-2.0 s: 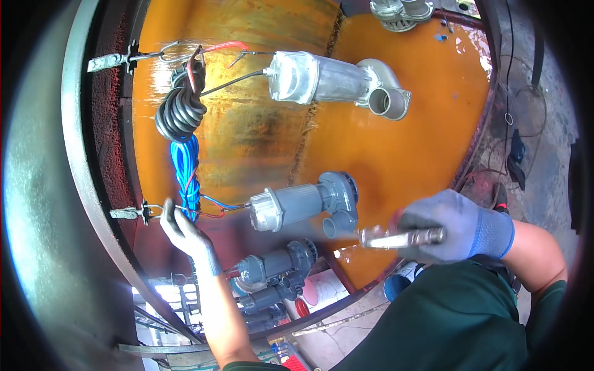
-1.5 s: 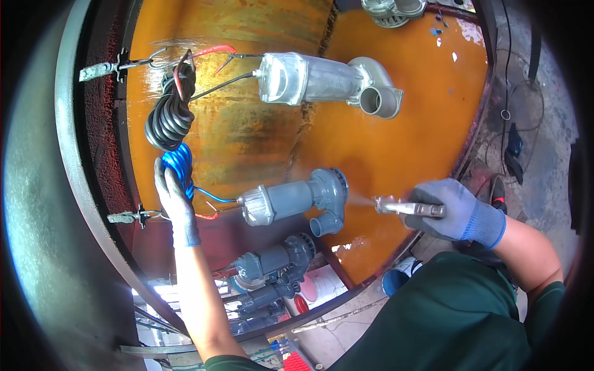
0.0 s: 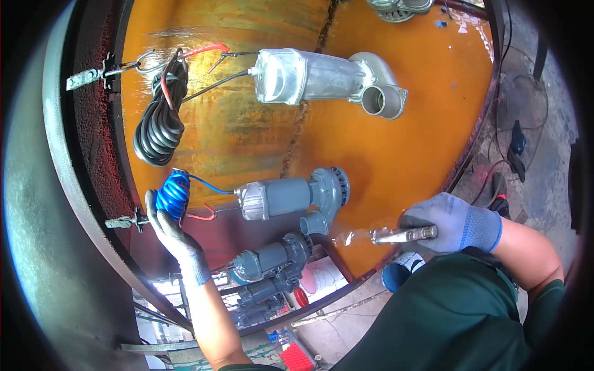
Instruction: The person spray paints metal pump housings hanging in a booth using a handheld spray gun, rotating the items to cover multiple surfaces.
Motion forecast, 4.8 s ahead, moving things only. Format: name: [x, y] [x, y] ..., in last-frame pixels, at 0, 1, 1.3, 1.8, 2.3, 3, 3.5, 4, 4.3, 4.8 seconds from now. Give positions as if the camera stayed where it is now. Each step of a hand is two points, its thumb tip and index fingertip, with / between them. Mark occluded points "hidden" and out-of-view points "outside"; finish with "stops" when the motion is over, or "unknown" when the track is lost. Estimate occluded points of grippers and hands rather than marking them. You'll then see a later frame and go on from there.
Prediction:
metal spray gun: [402, 236] [386, 242] [376, 239] [394, 231] [380, 190] [308, 185] [287, 152] [201, 187] [197, 213] [232, 223]
gray pump with coiled blue cable: [290, 196] [281, 197] [278, 198] [270, 206] [202, 247] [200, 267] [168, 280] [133, 314] [150, 315] [188, 298]
left hand: [156, 210]/[150, 195] [159, 251]/[151, 229] [164, 259]/[158, 241] [173, 282]/[172, 264] [190, 283]/[185, 272] [177, 229]/[156, 220] [192, 252]/[179, 242] [193, 279]/[191, 270] [198, 274]/[194, 268] [200, 264]/[192, 259]
right hand: [410, 239]/[412, 227] [395, 246]/[392, 231] [385, 243]/[387, 229] [401, 240]/[399, 227] [391, 215]/[391, 203] [318, 193]/[311, 183] [305, 166]/[296, 156] [217, 206]/[217, 186] [208, 226]/[204, 208] [237, 233]/[238, 220]

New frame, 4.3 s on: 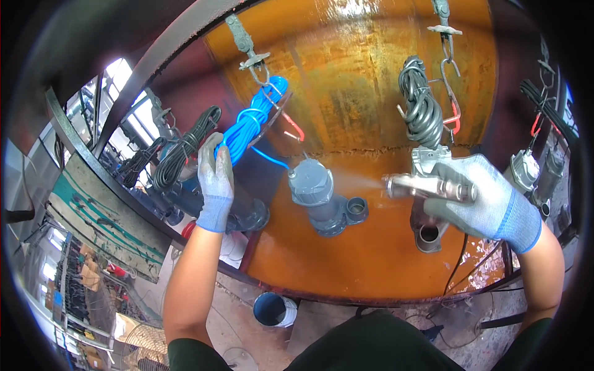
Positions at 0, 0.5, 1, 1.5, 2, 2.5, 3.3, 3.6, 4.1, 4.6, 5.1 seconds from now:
metal spray gun: [424, 188] [413, 216] [407, 229] [399, 202] [399, 186] [412, 187] [392, 185] [386, 187] [403, 198] [409, 175] [333, 209]
gray pump with coiled blue cable: [319, 196] [299, 204] [296, 205] [291, 199] [291, 199] [309, 196] [299, 195] [293, 195] [304, 195] [304, 197] [261, 206]
left hand: [222, 149]/[220, 138] [221, 140]/[218, 126] [219, 142]/[207, 132] [280, 318]/[281, 315] [270, 324]/[272, 322] [301, 101]/[300, 77] [269, 128]/[282, 125] [220, 143]/[238, 140] [192, 147]/[201, 145] [198, 140]/[202, 131] [203, 150]/[207, 138]
right hand: [431, 211]/[440, 201] [418, 230]/[414, 218] [410, 246]/[403, 231] [402, 216]/[402, 205] [402, 206]/[385, 183] [412, 212]/[407, 204] [392, 207]/[401, 203] [389, 205]/[397, 202] [406, 209]/[401, 200] [405, 201]/[400, 190] [342, 226]/[359, 217]

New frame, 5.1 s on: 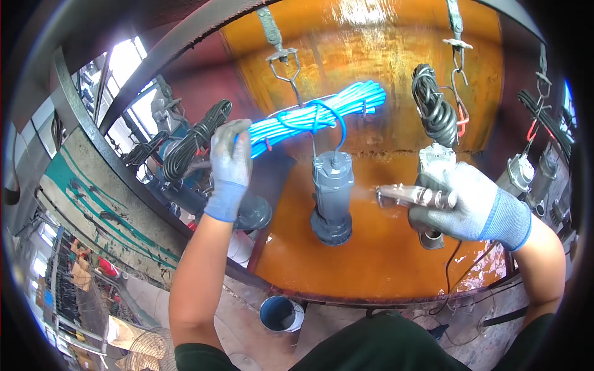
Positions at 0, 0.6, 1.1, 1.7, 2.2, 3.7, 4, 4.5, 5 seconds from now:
metal spray gun: [412, 196] [439, 198] [458, 217] [409, 181] [408, 200] [446, 192] [428, 241] [419, 253] [417, 303]
gray pump with coiled blue cable: [332, 196] [320, 187] [333, 189] [332, 196] [320, 193] [312, 199] [315, 198] [301, 196] [292, 202]
left hand: [243, 135]/[246, 122] [239, 140]/[239, 120] [249, 122]/[249, 106] [249, 129]/[259, 123] [257, 132]/[265, 127] [206, 127]/[214, 128] [205, 126]/[211, 128] [200, 134]/[207, 134] [346, 277]/[351, 255]
right hand: [422, 212]/[436, 202] [441, 218]/[443, 203] [459, 230]/[459, 222] [419, 198]/[436, 186] [404, 224]/[421, 212] [446, 215]/[441, 203] [430, 255]/[439, 243] [415, 271]/[420, 264] [412, 311]/[415, 302]

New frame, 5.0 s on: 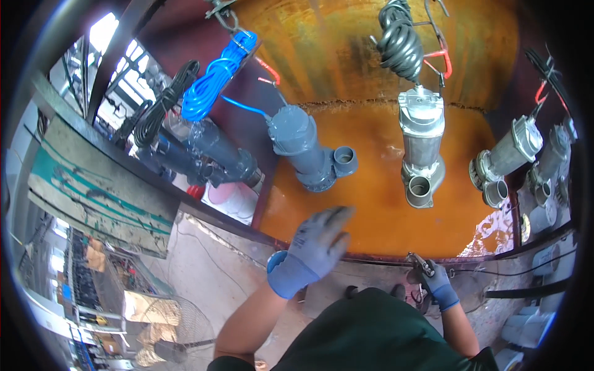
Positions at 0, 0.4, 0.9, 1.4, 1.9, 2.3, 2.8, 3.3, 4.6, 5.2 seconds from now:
metal spray gun: [421, 266] [422, 301] [448, 284] [452, 278] [452, 298] [440, 300] hidden hidden [437, 263] [423, 250]
silver pump with coiled black cable: [422, 143] [422, 143] [422, 143] [422, 143] [422, 143] [422, 143] [422, 143] [422, 143] [428, 150] [424, 157]
left hand: [341, 235]/[348, 210] [419, 321]/[433, 295] [462, 327]/[473, 305] [474, 299]/[476, 285] [320, 287]/[320, 280] [202, 282]/[190, 279] [142, 243]/[122, 241] [134, 239]/[114, 234] [366, 222]/[369, 200] [358, 213]/[365, 189]
right hand: [416, 275]/[419, 265] [423, 288]/[429, 281] [444, 291]/[447, 286] [452, 289]/[456, 284] [447, 301]/[452, 300] [432, 299]/[437, 297] [394, 256]/[401, 252] [389, 255]/[397, 250] [432, 272]/[439, 266] [423, 258]/[432, 254]

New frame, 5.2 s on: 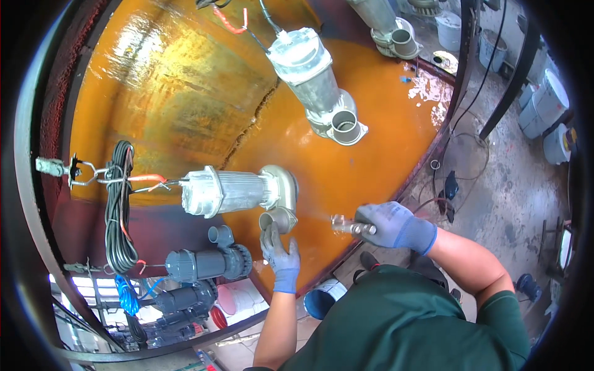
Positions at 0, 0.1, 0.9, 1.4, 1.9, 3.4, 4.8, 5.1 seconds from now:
metal spray gun: [351, 225] [347, 227] [344, 223] [357, 216] [347, 228] [376, 194] [394, 214] [391, 224]
silver pump with coiled black cable: [241, 192] [240, 192] [240, 191] [242, 198] [233, 201] [229, 198] [208, 195] [214, 197]
left hand: [292, 241]/[274, 224] [289, 243]/[272, 226] [181, 211]/[178, 207] [185, 182]/[192, 168] [171, 212]/[183, 197] [168, 186]/[173, 183] [206, 177]/[198, 160] [211, 177]/[201, 162]
right hand: [359, 230]/[364, 218] [356, 232]/[362, 221] [349, 227]/[360, 219] [360, 228]/[369, 220] [352, 235]/[360, 227] [377, 206]/[380, 205] [397, 219]/[389, 225] [396, 228]/[387, 233]

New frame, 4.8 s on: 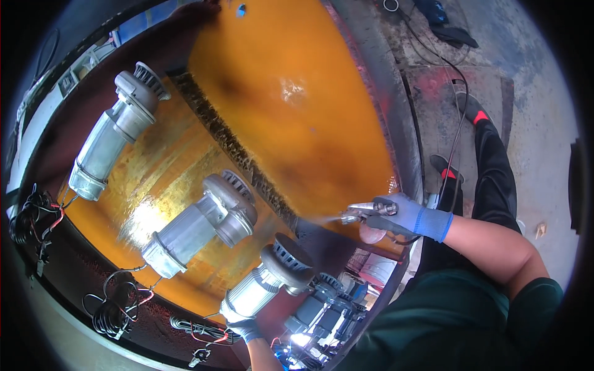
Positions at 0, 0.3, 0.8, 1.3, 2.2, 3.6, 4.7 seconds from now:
metal spray gun: [368, 211] [368, 233] [346, 236] [348, 293] [346, 263] [332, 245] [350, 269]
silver pump with coiled black cable: [262, 284] [263, 283] [265, 284] [272, 277] [273, 278] [266, 279] [266, 283]
left hand: [241, 298]/[230, 293] [242, 297]/[232, 292] [238, 298]/[233, 291] [237, 303]/[235, 293] [234, 311]/[237, 296] [258, 303]/[243, 296] [261, 298]/[253, 291]
right hand: [367, 227]/[375, 224] [368, 247]/[374, 240] [353, 251]/[360, 241] [358, 295]/[363, 279] [349, 280]/[355, 266] [333, 255]/[343, 246] [356, 275]/[357, 264]

